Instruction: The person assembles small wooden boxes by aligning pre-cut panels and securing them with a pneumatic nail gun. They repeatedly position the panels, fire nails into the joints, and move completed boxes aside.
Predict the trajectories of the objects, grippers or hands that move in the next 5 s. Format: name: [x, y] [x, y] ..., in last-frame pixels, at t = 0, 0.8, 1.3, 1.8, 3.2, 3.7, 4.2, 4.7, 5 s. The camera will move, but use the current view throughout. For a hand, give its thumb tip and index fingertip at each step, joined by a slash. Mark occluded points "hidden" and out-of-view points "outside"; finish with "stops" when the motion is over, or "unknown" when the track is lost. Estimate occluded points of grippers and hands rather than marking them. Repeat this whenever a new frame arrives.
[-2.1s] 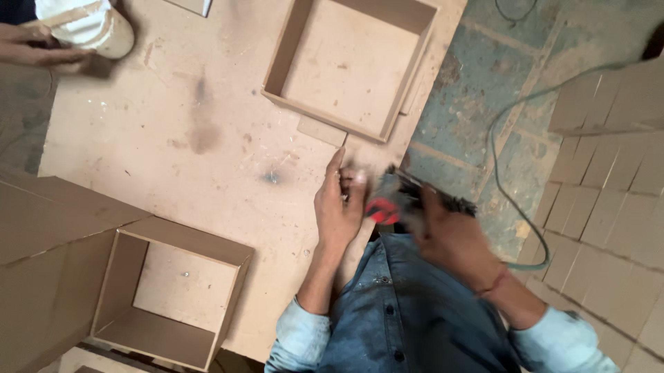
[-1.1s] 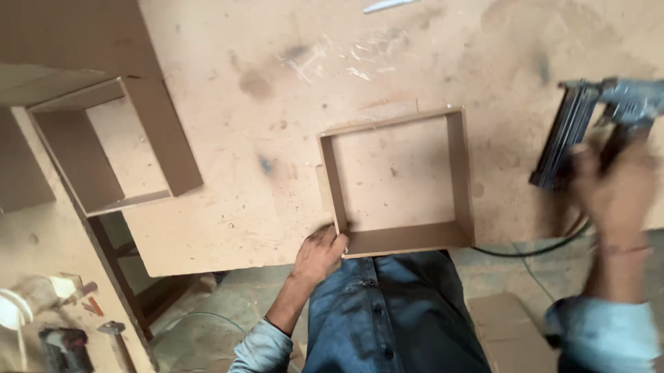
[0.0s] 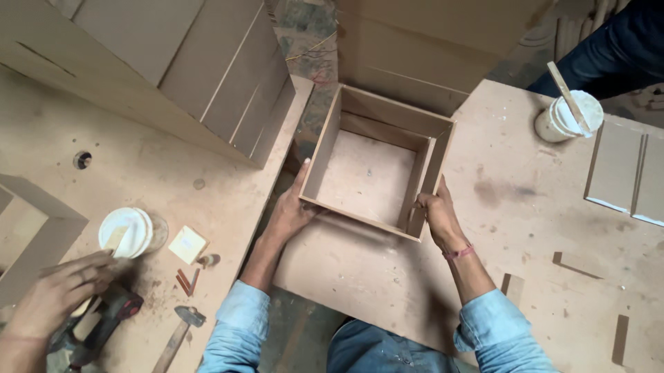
assembled square wooden box frame: [379, 161] [375, 160] [391, 134] stops
wooden panel with glued ends: hidden hidden outside outside [517, 314] [520, 314] [524, 307] [527, 310] [528, 311]
wooden panel with glued ends: hidden hidden hidden hidden [588, 345] [593, 368] stops
wooden panel with glued ends: [651, 178] [651, 178] [651, 178] [651, 178] [651, 178] [662, 202] outside [620, 282] [606, 284]
left hand: [324, 210]/[306, 161] [321, 208]/[313, 174] [377, 226]/[364, 216] [485, 306]/[477, 296] [463, 295]/[488, 270] [497, 313]/[484, 280] [509, 303]/[502, 262] [522, 291]/[514, 252] [517, 289]/[529, 252]
right hand: [422, 203]/[422, 175] [416, 184]/[424, 168] [585, 248]/[594, 248] outside [606, 364]/[626, 372] [645, 213]/outside outside [613, 310]/[603, 284] [598, 304]/[589, 288]

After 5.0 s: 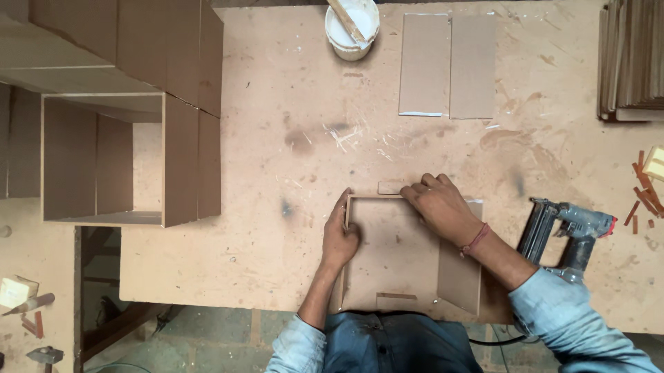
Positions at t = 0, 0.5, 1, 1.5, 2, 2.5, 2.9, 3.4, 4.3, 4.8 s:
wooden panel with glued ends: [341, 254] [342, 257] [341, 256] [342, 257] [344, 252] [342, 246] [342, 246] [332, 215] stops
wooden panel with glued ends: [460, 261] [429, 258] [426, 260] [456, 262] [458, 257] [447, 236] stops
wooden panel with glued ends: [400, 197] [400, 201] [396, 201] [401, 199] [399, 198] [392, 182] stops
wooden panel with glued ends: [472, 66] [472, 66] [472, 66] [472, 66] [472, 66] [476, 56] [557, 142] [413, 338] [384, 287] [380, 282]
left hand: [348, 228]/[347, 188] [344, 229]/[347, 190] [342, 229]/[344, 191] [342, 228]/[344, 189] [343, 222]/[347, 189] [331, 218]/[308, 194] [292, 226]/[287, 205] [300, 293]/[336, 260] [313, 278]/[330, 256] [317, 277]/[332, 254]
right hand: [421, 209]/[409, 197] [431, 239]/[465, 228] [423, 234]/[445, 223] [452, 225]/[458, 192] [451, 224]/[452, 196] [450, 83]/[490, 57] [585, 162]/[568, 155] [408, 343]/[402, 340] [378, 287]/[366, 291] [371, 277]/[361, 285]

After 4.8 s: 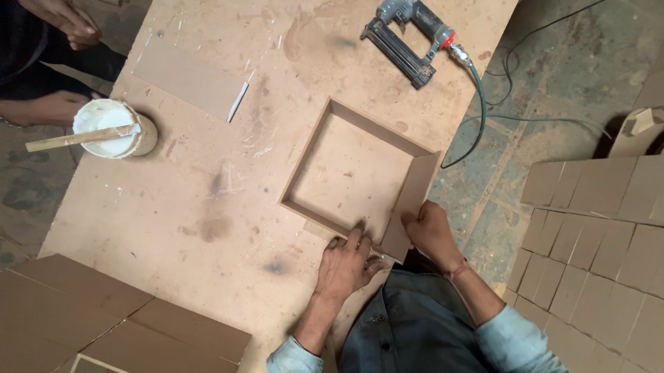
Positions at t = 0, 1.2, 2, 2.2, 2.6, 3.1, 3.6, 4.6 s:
grey and red pneumatic nail gun: [407, 37] [407, 37] [407, 37] [407, 37] [407, 37] [411, 34] [468, 128] [474, 128]
wooden panel with glued ends: [327, 223] [338, 234] [371, 215] stops
wooden panel with glued ends: [380, 128] [380, 128] [417, 119] [413, 122] [413, 119] [418, 107] stops
wooden panel with glued ends: [410, 207] [423, 202] [429, 205] [429, 205] [434, 203] stops
left hand: [383, 266]/[367, 243] [416, 239]/[397, 218] [462, 152]/[450, 169] [460, 149]/[444, 162] [460, 152]/[444, 127] [456, 152]/[438, 125] [454, 153]/[436, 127] [464, 145]/[438, 126]
right hand: [402, 213]/[406, 225] [444, 169]/[439, 160] [452, 144]/[449, 142] [454, 145]/[445, 142] [461, 139]/[450, 143] [437, 32]/[434, 15] [494, 121]/[482, 124] [504, 121]/[491, 121]

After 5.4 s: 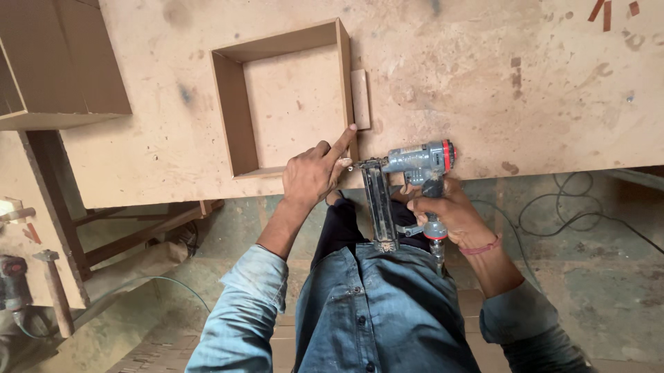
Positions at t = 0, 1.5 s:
grey and red pneumatic nail gun: [408, 182] [392, 194]
wooden panel with glued ends: [290, 170] [307, 163]
left hand: [350, 162]/[351, 125] [362, 194]/[360, 190]
right hand: [412, 206]/[411, 193] [384, 243]/[390, 198]

